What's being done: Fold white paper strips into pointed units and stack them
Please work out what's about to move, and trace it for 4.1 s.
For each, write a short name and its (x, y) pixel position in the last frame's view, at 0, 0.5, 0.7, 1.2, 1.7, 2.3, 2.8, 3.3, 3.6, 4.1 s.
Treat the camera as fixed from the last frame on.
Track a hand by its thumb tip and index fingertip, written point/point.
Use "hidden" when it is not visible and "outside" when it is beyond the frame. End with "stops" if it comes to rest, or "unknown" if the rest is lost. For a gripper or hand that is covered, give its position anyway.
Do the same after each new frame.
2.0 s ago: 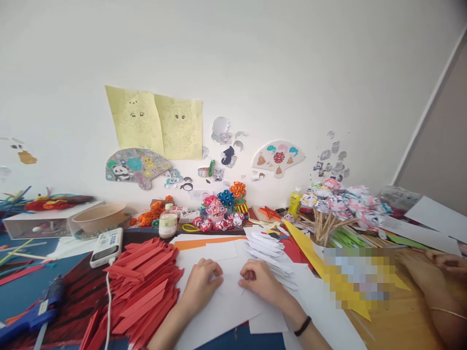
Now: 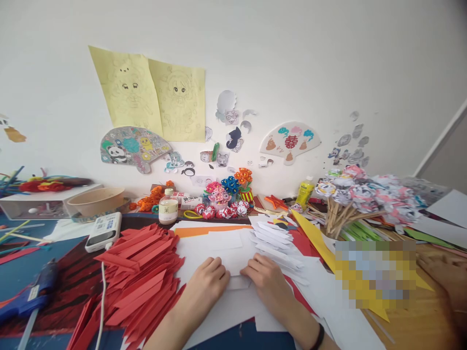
left hand: (229, 279)/(224, 284) (228, 280)/(224, 286) (228, 279)/(224, 287) (228, 273)/(226, 276) (227, 268)/(227, 276) (222, 268)/(222, 275) (225, 275)/(220, 282) (227, 280)/(224, 286) (226, 280)/(223, 287) (221, 283)/(220, 288)
right hand: (247, 270)/(242, 276) (246, 272)/(247, 283) (247, 273)/(247, 283) (250, 266)/(248, 275) (246, 268)/(244, 270) (247, 270)/(246, 274) (245, 272)/(243, 280) (244, 273)/(246, 287) (243, 277)/(245, 289) (263, 289)/(247, 287)

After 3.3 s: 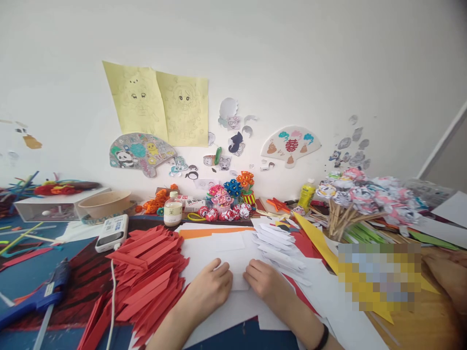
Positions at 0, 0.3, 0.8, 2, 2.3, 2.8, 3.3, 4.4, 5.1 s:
white folded paper piece: (239, 283) (238, 283) (236, 284) (240, 288) (243, 291) (241, 271) (245, 265) stops
left hand: (231, 279)/(228, 285) (230, 279)/(227, 285) (224, 281)/(224, 287) (234, 275)/(235, 279) (237, 277)/(238, 284) (234, 268)/(234, 274) (243, 268)/(238, 271) (236, 259)/(233, 269) (235, 260)/(231, 267)
right hand: (247, 273)/(249, 286) (246, 276)/(248, 288) (266, 288)/(250, 286) (247, 278)/(244, 281) (244, 279)/(241, 281) (252, 256)/(249, 259) (245, 275)/(245, 281) (249, 283)/(245, 282) (247, 283)/(248, 283)

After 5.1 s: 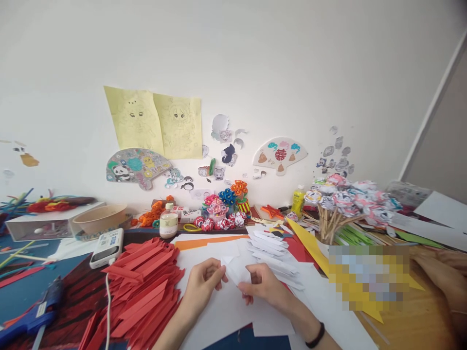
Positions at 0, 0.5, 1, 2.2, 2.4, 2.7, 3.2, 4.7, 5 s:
white folded paper piece: (236, 270) (237, 274) (236, 283) (237, 291) (237, 290) (237, 289) (237, 288) (236, 292) (237, 292)
left hand: (228, 266)/(225, 274) (223, 263)/(225, 266) (224, 284)/(224, 288) (225, 291)/(229, 283) (225, 288)/(230, 283) (225, 288)/(230, 283) (223, 283)/(229, 282) (234, 292)/(227, 295) (228, 290)/(224, 298)

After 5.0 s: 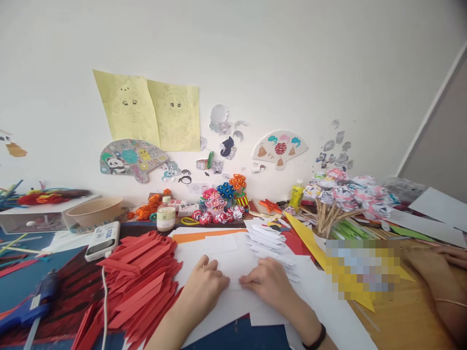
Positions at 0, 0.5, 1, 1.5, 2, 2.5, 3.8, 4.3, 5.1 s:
white folded paper piece: (234, 285) (235, 284) (235, 283) (238, 282) (236, 284) (240, 279) (268, 241) (268, 240) hidden
left hand: (226, 282)/(221, 291) (227, 278)/(227, 279) (226, 276)/(227, 279) (226, 279)/(228, 283) (227, 288)/(224, 292) (227, 273)/(227, 282) (216, 244)/(219, 244) (219, 251)/(218, 253) (221, 237)/(222, 243)
right hand: (244, 281)/(240, 283) (247, 278)/(243, 279) (244, 280)/(242, 276) (248, 275)/(248, 283) (251, 284)/(246, 286) (255, 277)/(253, 283) (279, 232)/(278, 234) (279, 235)/(279, 238) (280, 236)/(280, 230)

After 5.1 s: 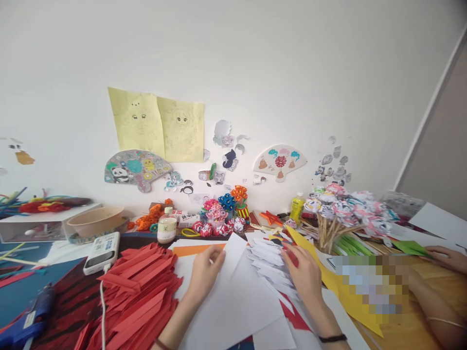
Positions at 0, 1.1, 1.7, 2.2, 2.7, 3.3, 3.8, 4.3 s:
white paper strip: (232, 256) (232, 267) (230, 275) (228, 284) (233, 279) (236, 269) (241, 259) (243, 256)
left hand: (224, 251)/(224, 258) (232, 255)/(234, 250) (232, 256)/(230, 257) (228, 253)/(228, 260) (232, 255)/(231, 266) (235, 259)/(231, 270) (237, 263)/(236, 273) (237, 260)/(236, 264)
right hand: (283, 251)/(282, 245) (239, 255)/(237, 268) (234, 260)/(235, 275) (231, 264)/(232, 273) (237, 260)/(237, 268) (242, 253)/(242, 261) (250, 246)/(250, 255) (249, 245)/(251, 256)

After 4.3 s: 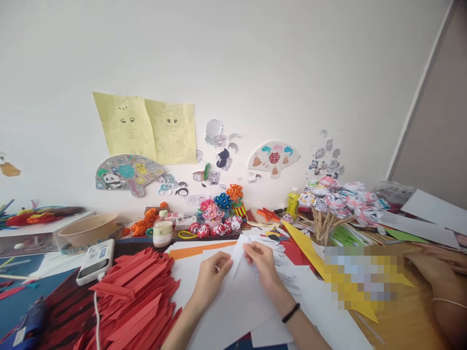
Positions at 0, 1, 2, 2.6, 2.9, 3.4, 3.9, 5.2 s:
white paper strip: (238, 255) (239, 259) (232, 274) (233, 273) (235, 276) (235, 270) (237, 273) (237, 276)
left hand: (232, 260)/(232, 263) (237, 267)/(237, 264) (224, 257)/(224, 256) (224, 252)/(226, 258) (227, 257)/(228, 259) (225, 255)/(228, 258) (227, 256)/(229, 259) (227, 257)/(226, 262)
right hand: (244, 244)/(246, 254) (237, 253)/(231, 250) (230, 261)/(231, 267) (229, 263)/(235, 269) (229, 264)/(246, 269) (230, 262)/(242, 271) (230, 263)/(248, 268) (230, 262)/(247, 270)

